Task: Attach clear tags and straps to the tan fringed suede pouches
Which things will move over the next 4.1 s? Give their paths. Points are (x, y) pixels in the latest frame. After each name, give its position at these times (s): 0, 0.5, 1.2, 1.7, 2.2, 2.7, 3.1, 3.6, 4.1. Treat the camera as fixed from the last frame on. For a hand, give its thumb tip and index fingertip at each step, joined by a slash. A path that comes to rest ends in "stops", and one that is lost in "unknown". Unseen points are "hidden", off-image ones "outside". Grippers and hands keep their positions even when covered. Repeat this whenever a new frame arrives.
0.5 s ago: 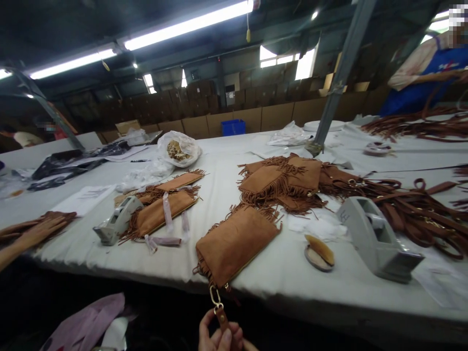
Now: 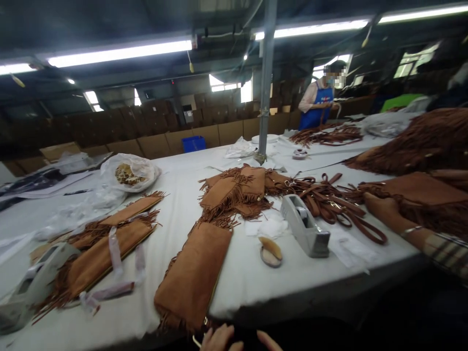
tan fringed suede pouch with wrist strap: hidden (200, 265) (209, 254) (209, 254) (197, 270) (194, 271) stops
long clear plastic sleeve: hidden hidden (355, 254) (350, 271) (256, 310) (236, 318) (240, 297) (232, 299) (236, 298)

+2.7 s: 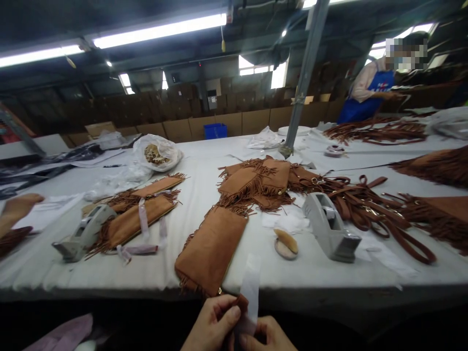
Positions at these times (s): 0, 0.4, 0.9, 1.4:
long clear plastic sleeve: (250, 295) (255, 279) (248, 279) (250, 279)
left hand: (242, 303)/(248, 313) (229, 292)/(230, 314) (231, 295)/(234, 314) (231, 297)/(235, 309)
right hand: (238, 339)/(232, 350) (253, 276)/(252, 284) (243, 278)/(241, 289) (246, 278)/(244, 288)

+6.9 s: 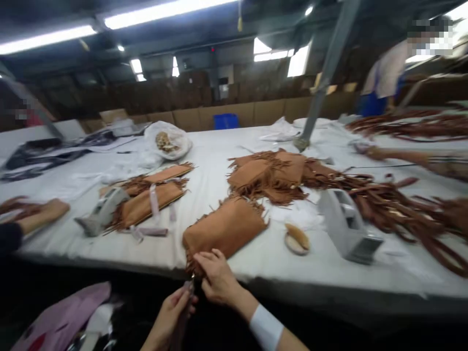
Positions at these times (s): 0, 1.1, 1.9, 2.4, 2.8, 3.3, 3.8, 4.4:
long clear plastic sleeve: (183, 310) (178, 306) (183, 305) (186, 304) (178, 304) (179, 301) (183, 295) (179, 295)
left hand: (189, 291)/(192, 292) (191, 268)/(194, 278) unknown

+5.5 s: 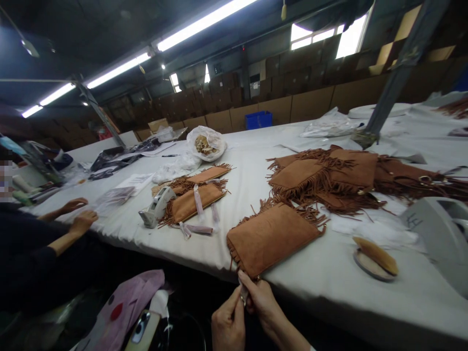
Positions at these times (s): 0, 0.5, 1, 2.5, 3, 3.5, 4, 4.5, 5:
long clear plastic sleeve: (241, 295) (238, 298) (244, 296) hidden hidden (256, 291) (252, 294) (252, 294) (254, 298)
small piece of clear tape: hidden hidden hidden outside outside outside (253, 295) stops
left hand: (239, 296)/(244, 283) (234, 303)/(234, 286) (233, 298)/(234, 290) unknown
right hand: (240, 268)/(243, 290) (239, 273)/(243, 289) (248, 270)/(249, 286) outside outside outside/(464, 348) (253, 294)/(256, 313) (250, 289)/(263, 312) (252, 288)/(263, 310)

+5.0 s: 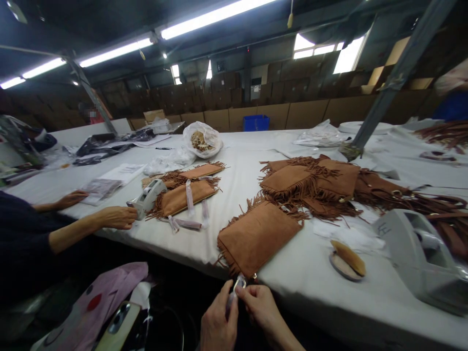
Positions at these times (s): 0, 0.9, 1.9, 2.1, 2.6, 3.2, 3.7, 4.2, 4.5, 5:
long clear plastic sleeve: (236, 291) (237, 292) (239, 302) hidden hidden hidden hidden hidden hidden hidden
short clear plastic sleeve: hidden hidden hidden hidden hidden (363, 242) (367, 241) (315, 245) (284, 247) (275, 248)
left hand: (235, 297)/(233, 282) (240, 293)/(240, 299) (235, 290)/(229, 272) (263, 295)/(275, 290) (265, 273)/(265, 269) (260, 273)/(260, 270) (265, 271)/(263, 276) (268, 266)/(271, 276) (266, 268)/(272, 281) (266, 270)/(269, 274)
right hand: (235, 281)/(243, 301) (241, 291)/(241, 279) (260, 296)/(254, 298) (275, 304)/(267, 306) (348, 278)/(338, 268) (378, 251)/(365, 247) (371, 237)/(366, 243) unknown

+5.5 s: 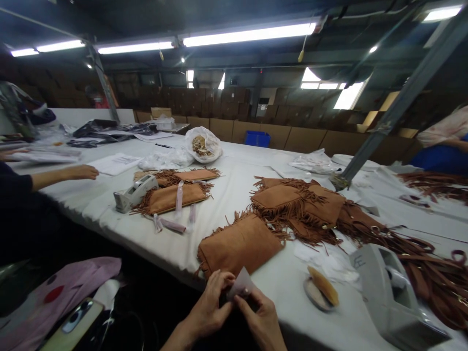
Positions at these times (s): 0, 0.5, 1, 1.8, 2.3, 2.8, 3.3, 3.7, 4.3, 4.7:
short clear plastic sleeve: (241, 285) (213, 339) (224, 314) (225, 327) (229, 326) (221, 325) (216, 316) (212, 309) (213, 299) (209, 301)
left hand: (232, 299)/(234, 281) (222, 310)/(228, 326) (225, 306)/(228, 311) (228, 298)/(231, 293) (229, 294)/(232, 294) (226, 290)/(226, 305) (218, 298)/(224, 307) (216, 305)/(215, 311) (214, 294)/(216, 315) (214, 296)/(214, 314)
right hand: (237, 295)/(235, 292) (237, 332)/(223, 315) (241, 296)/(225, 279) (241, 297)/(229, 294) (239, 293)/(229, 295) (226, 299)/(224, 313) (219, 293)/(218, 310) (214, 292)/(218, 305) stops

